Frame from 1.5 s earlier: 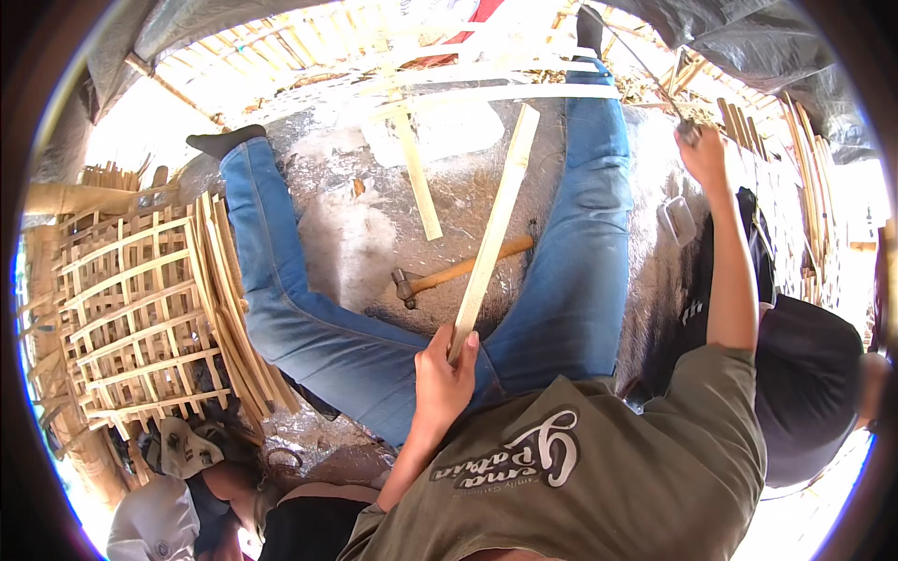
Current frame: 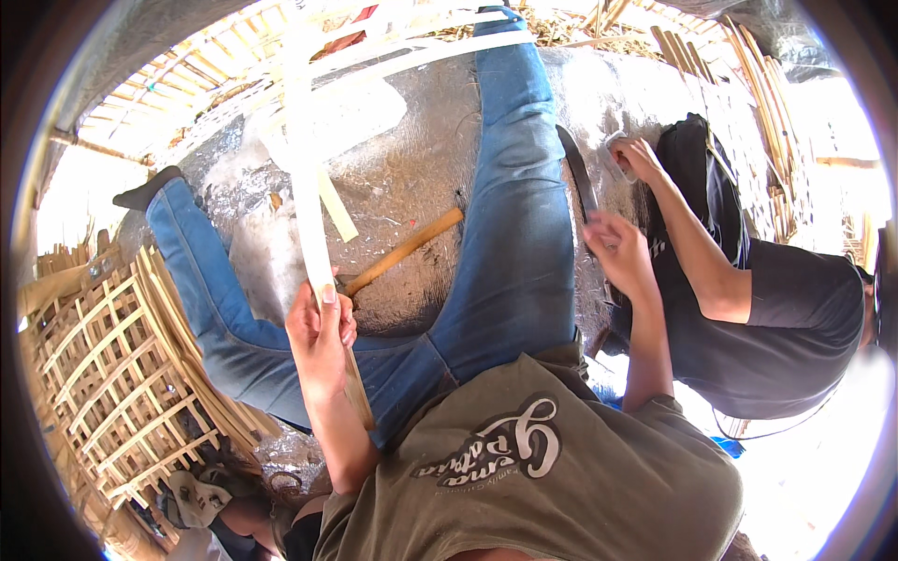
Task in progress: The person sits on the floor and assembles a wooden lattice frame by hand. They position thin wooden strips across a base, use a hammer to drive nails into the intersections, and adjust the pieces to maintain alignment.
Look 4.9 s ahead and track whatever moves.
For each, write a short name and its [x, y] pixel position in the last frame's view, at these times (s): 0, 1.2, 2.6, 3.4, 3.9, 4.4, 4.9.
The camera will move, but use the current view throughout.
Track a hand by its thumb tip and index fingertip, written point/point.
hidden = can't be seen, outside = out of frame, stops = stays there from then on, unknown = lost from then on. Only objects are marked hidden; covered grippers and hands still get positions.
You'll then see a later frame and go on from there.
long flat bamboo strip: [310, 231] [282, 235] [260, 207] [265, 197] [260, 188] [256, 207] [257, 209]
dark-bladed machete: [582, 182] [593, 225] stops
left hand: [330, 285]/[335, 270] [306, 286]/[313, 266] [289, 272]/[293, 254] [297, 268]/[298, 254] [291, 255]/[297, 239] [297, 277]/[297, 260] [296, 280]/[298, 265]
right hand: [582, 238]/[589, 215] [526, 195]/[587, 146] [527, 110]/[519, 79] [562, 58]/[543, 35] [519, 46]/[521, 28] [521, 57]/[520, 49] [599, 3]/outside

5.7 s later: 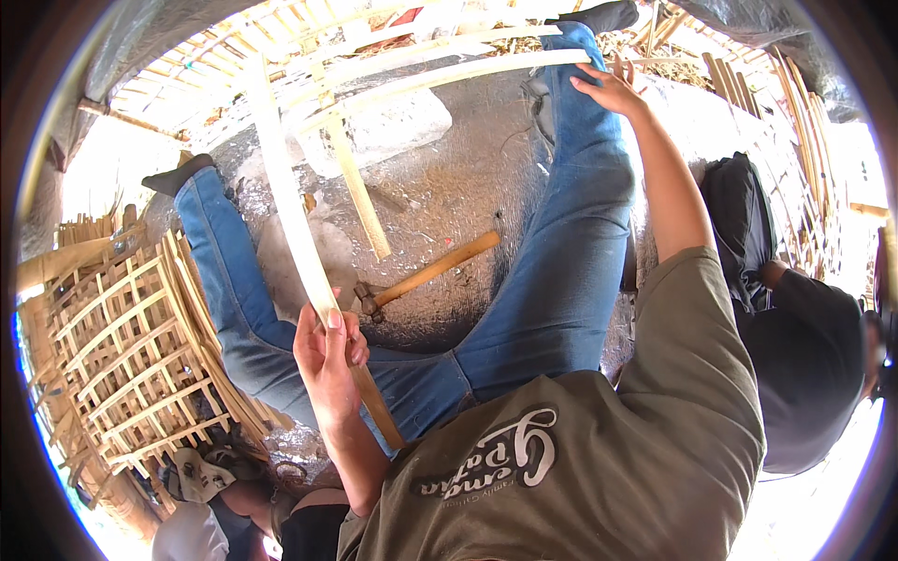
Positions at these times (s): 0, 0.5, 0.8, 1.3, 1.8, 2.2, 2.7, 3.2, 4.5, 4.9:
long flat bamboo strip: [297, 236] [322, 233] [341, 207] [472, 174] [531, 153] [533, 156] [530, 138] [544, 147] [457, 114] [447, 127]
left hand: [333, 309]/[336, 288] [354, 300]/[356, 278] [373, 263]/[379, 245] [374, 243]/[393, 210] [232, 265]/[189, 256] [249, 250]/[212, 244] [251, 275]/[210, 291] [267, 288]/[223, 282] [296, 161]/[320, 177] [311, 158]/[328, 184]
right hand: [569, 82]/[574, 67] [573, 104]/[610, 84] [567, 155]/[582, 125] [462, 163]/[447, 151] [531, 132]/[516, 121] [534, 133]/[515, 123] [529, 130]/[516, 125] [553, 122]/[545, 115] [499, 116]/[494, 102] [497, 127]/[482, 109]

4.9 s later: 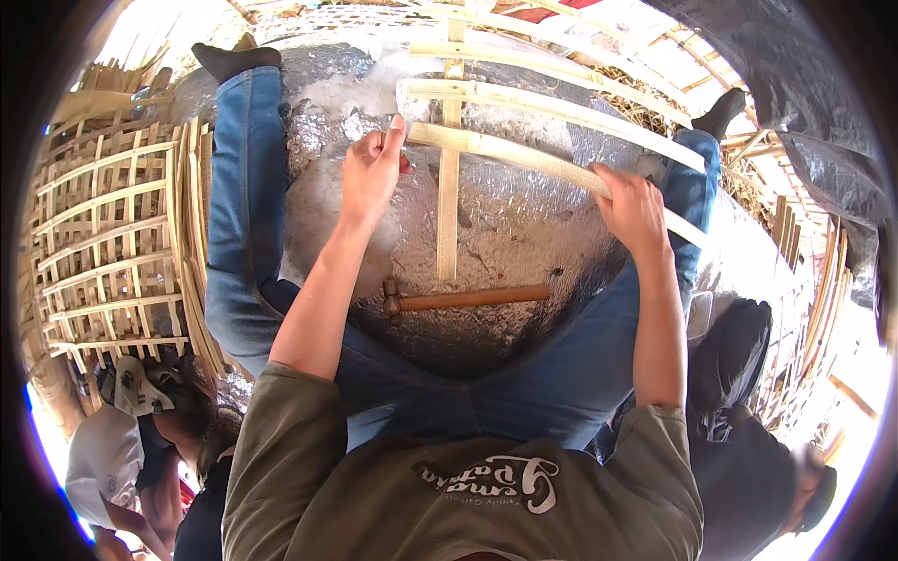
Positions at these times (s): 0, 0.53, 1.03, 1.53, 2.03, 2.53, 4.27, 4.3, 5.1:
left hand: [402, 121]/[402, 156] [419, 127]/[418, 149] [419, 132]/[417, 154] [419, 133]/[413, 160] [420, 135]/[420, 156] [417, 134]/[413, 162] [413, 136]/[427, 175] stops

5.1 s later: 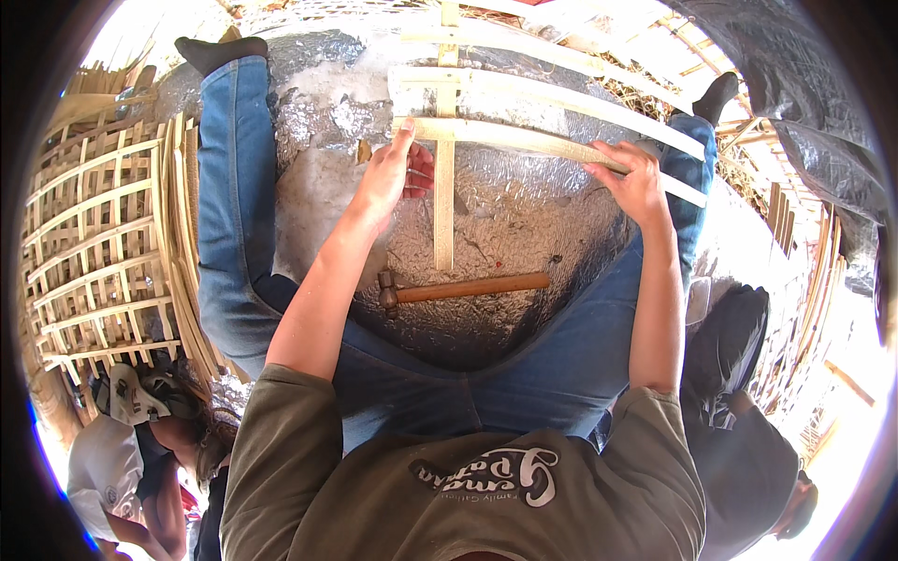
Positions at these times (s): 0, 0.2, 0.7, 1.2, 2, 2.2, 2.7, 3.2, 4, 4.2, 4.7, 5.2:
wooden-handled hammer: [466, 289] [466, 289] [466, 289] [466, 289] [466, 289] [466, 289] [466, 289] [466, 289] [466, 289] [457, 290] [462, 288] [520, 298]
partly built bamboo lattice frame: [505, 41] [505, 41] [505, 41] [505, 41] [505, 41] [507, 44] [504, 43] [506, 39] [509, 61] [503, 69] [514, 53] [512, 50]
left hand: [406, 120]/[427, 161] [406, 119]/[428, 161] [406, 119]/[428, 161] [408, 124]/[420, 154] [405, 126]/[440, 146] [405, 123]/[452, 145] [405, 126]/[454, 150] [413, 108]/[462, 137] [423, 110]/[462, 145] [424, 110]/[466, 147] [428, 109]/[465, 142] [428, 107]/[468, 140]
right hand: [586, 168]/[593, 143] [587, 167]/[594, 141] [586, 169]/[594, 145] [584, 169]/[590, 143] [583, 172]/[589, 146] [584, 171]/[590, 145] [587, 170]/[593, 144] [587, 169]/[593, 142] [592, 188]/[612, 160] [499, 284]/[506, 254] [484, 299]/[488, 274] [536, 321]/[511, 328]

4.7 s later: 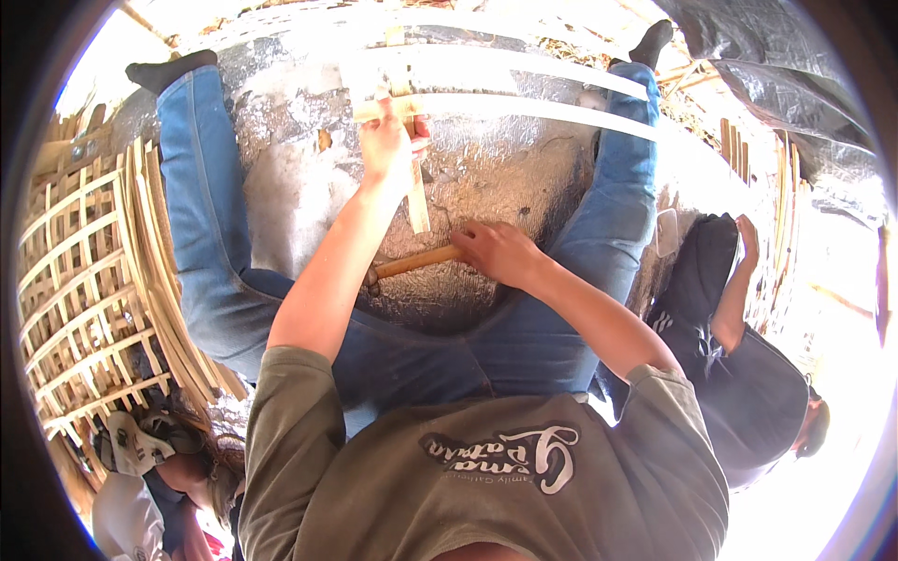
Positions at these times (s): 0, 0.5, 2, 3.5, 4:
wooden-handled hammer: [438, 255] [497, 248] [539, 146] stops
right hand: [461, 263]/[461, 238] [516, 269]/[494, 281] [550, 157]/[523, 144] stops

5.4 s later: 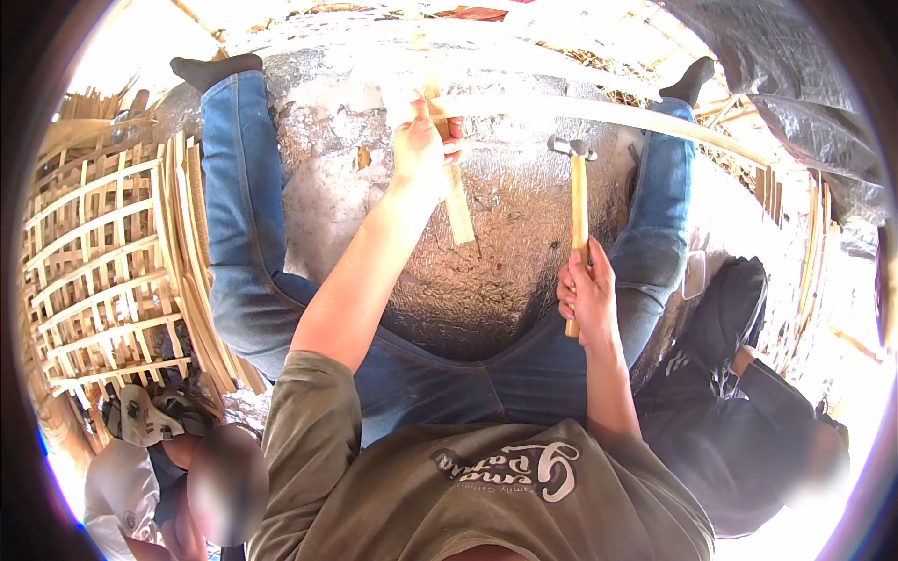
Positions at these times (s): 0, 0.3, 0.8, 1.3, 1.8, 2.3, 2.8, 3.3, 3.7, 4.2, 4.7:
long flat bamboo strip: [578, 108] [569, 114] [556, 115] [552, 99] [538, 106] [541, 107] [540, 108] [539, 108] [543, 106] [541, 103] [554, 98]
wooden-handled hammer: [579, 224] [580, 234] [634, 173] [570, 70] [531, 65] [515, 70] [503, 77] [501, 82] [495, 82] [495, 88] [493, 90]
partly built bamboo lattice frame: [480, 42] [474, 43] [472, 41] [482, 36] [475, 41] [476, 44] [470, 42] [476, 42] [496, 40] stops
left hand: [412, 93]/[454, 118] [413, 94]/[454, 118] [412, 93]/[451, 118] [421, 77]/[459, 101] [415, 85]/[452, 107] [458, 110]/[458, 127] [439, 127]/[460, 144] [435, 129]/[455, 143] [450, 133]/[466, 152] stops
right hand: [572, 251]/[570, 236] [568, 271]/[577, 249] [605, 215]/[627, 195] [567, 132]/[585, 103] [539, 114]/[549, 90] [534, 116]/[539, 93] [532, 122]/[532, 96] [536, 123]/[533, 96] [542, 123]/[530, 93] [555, 115]/[529, 85] [567, 110]/[523, 80]

